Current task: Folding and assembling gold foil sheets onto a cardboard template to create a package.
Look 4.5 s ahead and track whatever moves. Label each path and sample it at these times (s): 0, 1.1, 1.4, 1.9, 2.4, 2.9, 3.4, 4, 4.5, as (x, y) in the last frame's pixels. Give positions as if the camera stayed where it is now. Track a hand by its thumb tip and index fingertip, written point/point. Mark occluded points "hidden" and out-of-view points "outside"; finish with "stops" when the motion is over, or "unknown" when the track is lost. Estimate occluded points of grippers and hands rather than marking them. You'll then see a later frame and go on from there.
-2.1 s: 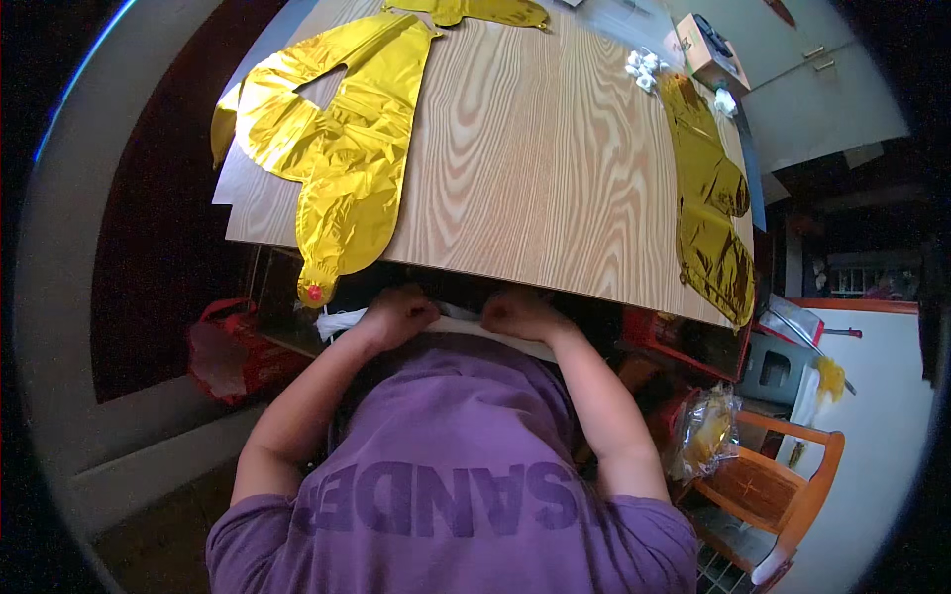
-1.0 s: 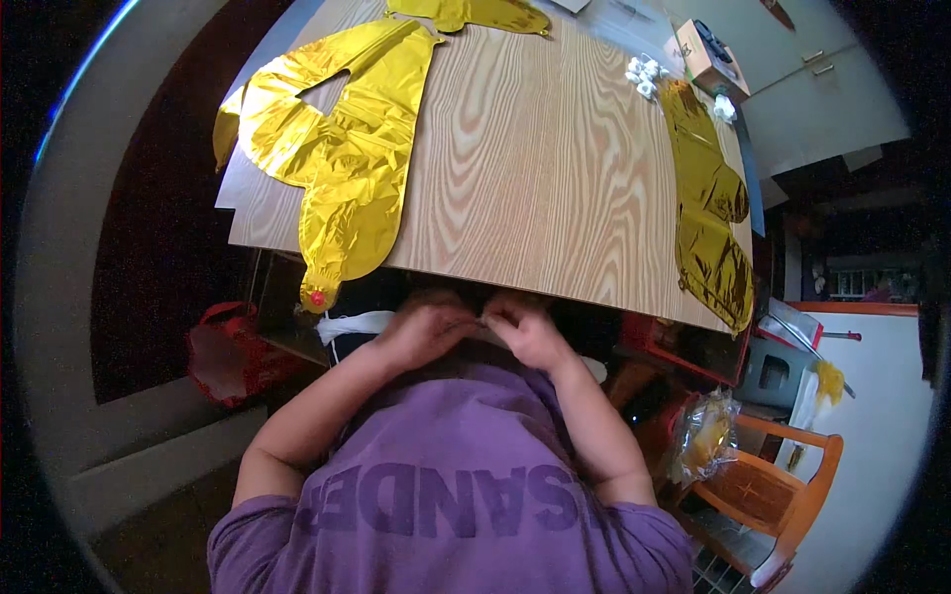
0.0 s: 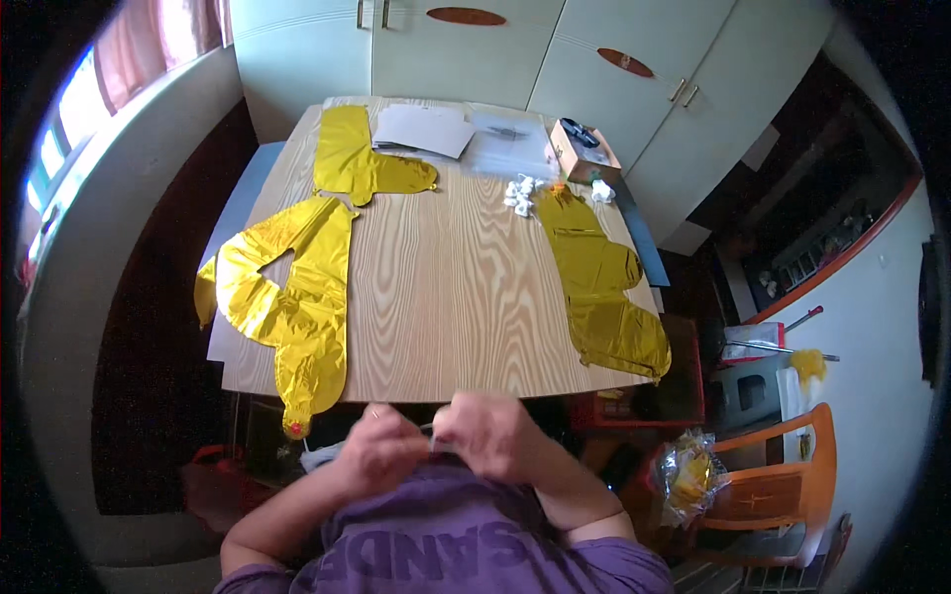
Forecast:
white ribbon strand: (431, 437) (432, 419) (455, 440) (432, 402) (417, 400) (436, 441) (423, 376) stops
left hand: (414, 455)/(431, 449) (417, 430)/(432, 416) (426, 437)/(443, 433) (424, 417)/(435, 411) (411, 398)/(418, 398) (420, 424)/(419, 426) (390, 366)/(395, 367) (431, 422)/(425, 424) (419, 404)/(420, 405)
right hand: (441, 438)/(441, 434) (441, 441)/(442, 437) (453, 422)/(450, 418) (442, 423)/(447, 425) (437, 423)/(442, 423) (430, 418)/(436, 415) (456, 427)/(458, 425) (456, 432)/(460, 428) (444, 445)/(445, 442)

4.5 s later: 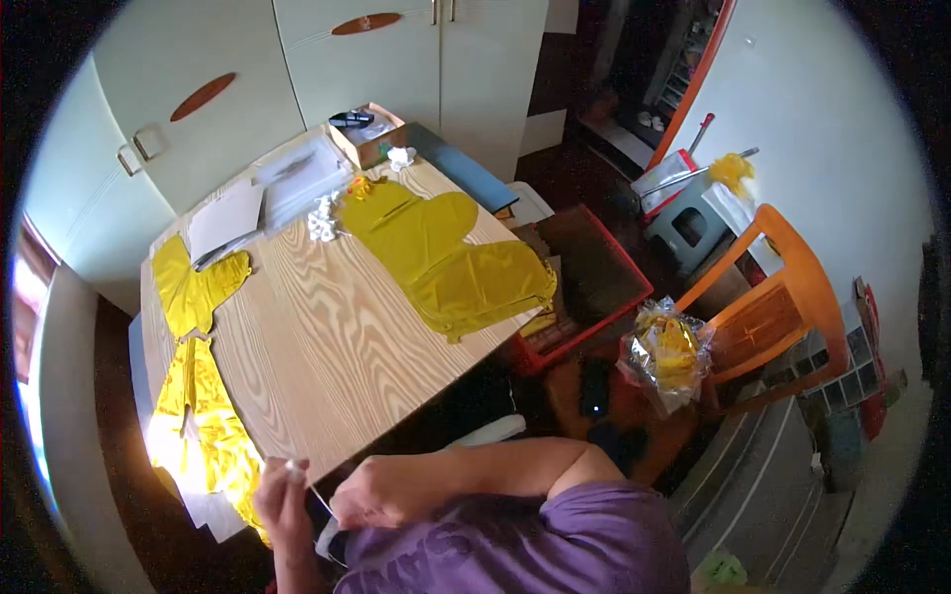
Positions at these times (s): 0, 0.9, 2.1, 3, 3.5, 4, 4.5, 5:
white ribbon strand: (296, 469) (319, 464) (333, 467) (375, 501) (347, 467) (315, 431) (318, 422) (347, 273)
left hand: (315, 485)/(320, 483) (322, 467)/(336, 465) (327, 470)/(345, 468) (370, 509)/(382, 508) (342, 468)/(353, 464) (307, 438)/(317, 428) (310, 430)/(321, 419) (317, 445)/(324, 427)
right hand: (343, 512)/(346, 507) (330, 447)/(333, 446) (344, 475)/(344, 471) (376, 501)/(365, 490) (350, 468)/(346, 454) (323, 431)/(314, 420) (323, 421)/(321, 413) (341, 267)/(339, 268)

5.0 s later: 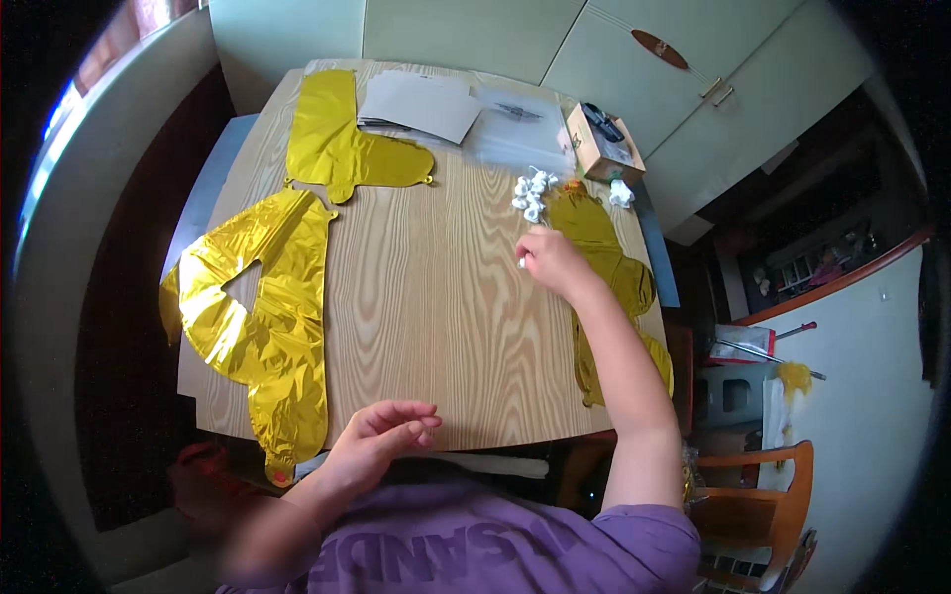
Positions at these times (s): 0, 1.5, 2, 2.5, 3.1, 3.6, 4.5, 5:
white ribbon strand: hidden hidden (386, 455) (385, 455) (385, 463) (372, 495) (357, 484) (367, 474)
left hand: (414, 424)/(428, 407) (363, 465)/(360, 458) (356, 460)/(359, 456) (356, 459)/(359, 457) (382, 484)/(383, 472) (360, 499)/(361, 501) (350, 466)/(351, 467) (365, 472)/(366, 471)
right hand: (522, 254)/(518, 252) (414, 462)/(418, 452) (399, 461)/(400, 454) (402, 462)/(404, 455) (395, 469)/(394, 463) (384, 493)/(386, 492) (391, 530)/(391, 526) (396, 515)/(397, 512)

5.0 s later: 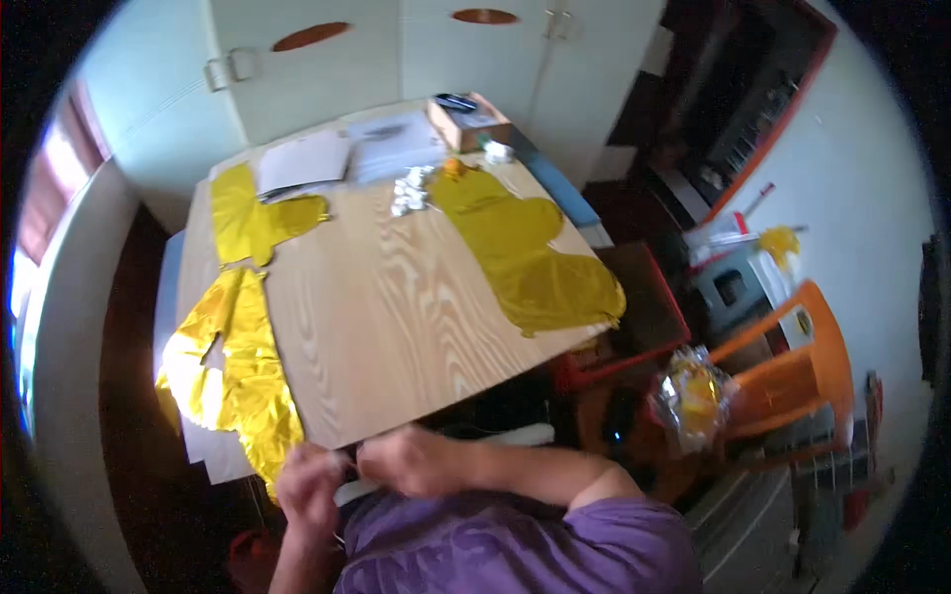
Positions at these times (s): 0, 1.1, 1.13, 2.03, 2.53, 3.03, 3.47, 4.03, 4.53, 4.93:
white ribbon strand: (342, 460) (329, 444) (341, 440) (351, 433) (358, 429) (340, 423) (393, 454) (385, 441) (373, 424) (381, 436)
left hand: (346, 463)/(344, 461) (359, 463)/(359, 455) (344, 448)/(343, 439) (386, 459)/(392, 455) (363, 439)/(369, 433) (360, 442)/(369, 440) (377, 457)/(387, 453) (377, 446)/(389, 448) (377, 436)/(380, 424) (385, 445)/(389, 447)
right hand: (375, 489)/(378, 488) (374, 480)/(382, 475) (376, 502)/(384, 494) (381, 451)/(386, 449) (380, 479)/(388, 475) (385, 487)/(388, 482) (375, 435)/(376, 430) (366, 418)/(371, 415) (382, 439)/(386, 433) (405, 427)/(401, 409)

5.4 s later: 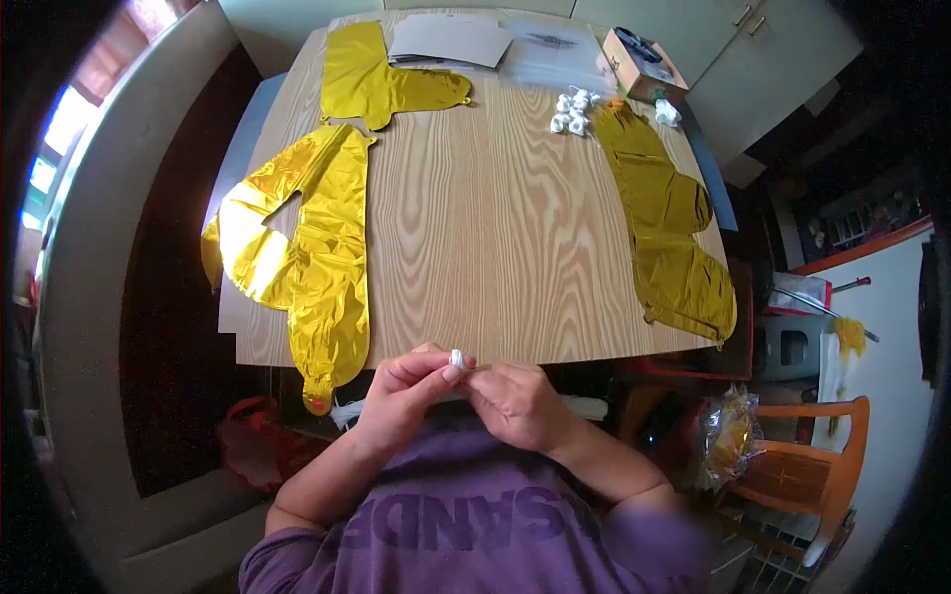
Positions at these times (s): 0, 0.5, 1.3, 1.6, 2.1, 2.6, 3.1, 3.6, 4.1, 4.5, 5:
white ribbon strand: (458, 359) (468, 375) (492, 345) (502, 333) (570, 139) hidden hidden hidden hidden hidden hidden
left hand: (455, 372)/(470, 365) (462, 386)/(464, 371) (473, 407)/(477, 413) (430, 327)/(456, 328) (436, 371)/(453, 365) (428, 382)/(443, 374) (434, 379)/(449, 371) (434, 407)/(434, 391) (425, 400)/(426, 395) (437, 398)/(439, 390) (451, 402)/(450, 398)
right hand: (465, 391)/(468, 383) (479, 389)/(498, 390) (491, 414)/(492, 401) (515, 335)/(522, 324) (570, 135)/(577, 138) (555, 130)/(594, 117) (557, 115)/(584, 104) (493, 405)/(491, 393) (477, 391)/(479, 388) (482, 391)/(477, 386) (482, 403)/(481, 395)

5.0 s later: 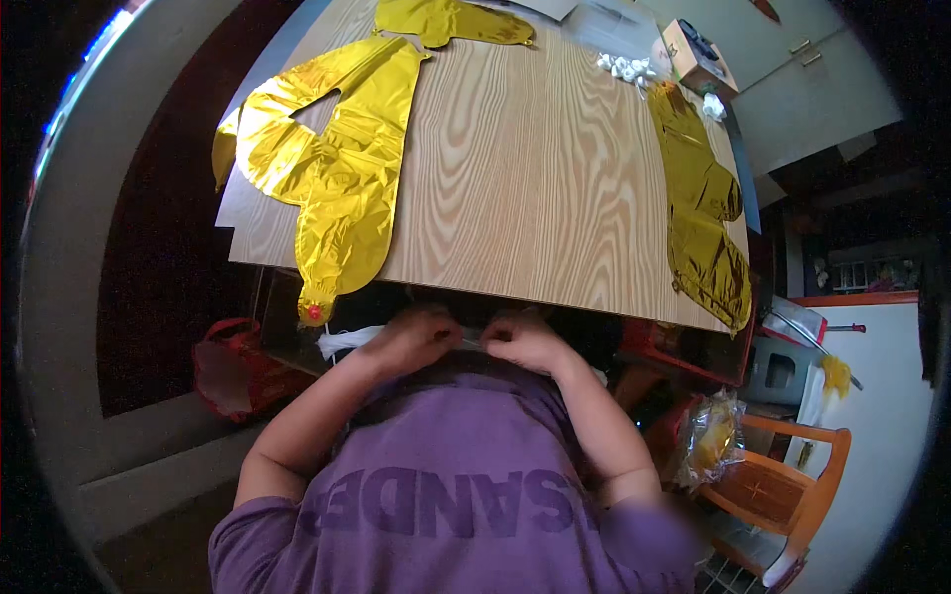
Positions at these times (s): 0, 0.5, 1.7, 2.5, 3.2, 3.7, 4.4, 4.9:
white ribbon strand: hidden (466, 337) (457, 333) (457, 327) (462, 329) (459, 367) (445, 352) (467, 359)
left hand: (455, 342)/(454, 337) (456, 348)/(455, 341) (451, 347)/(448, 338) (449, 343)/(446, 334) (451, 359)/(460, 346) (452, 378)/(452, 386) (432, 327)/(437, 319) (465, 383)/(455, 377)
right hand: (487, 348)/(486, 341) (476, 347)/(474, 340) (466, 347)/(467, 341) (465, 331)/(465, 327) (469, 336)/(463, 333) (465, 358)/(469, 361) (465, 412)/(467, 410) (470, 331)/(471, 325)

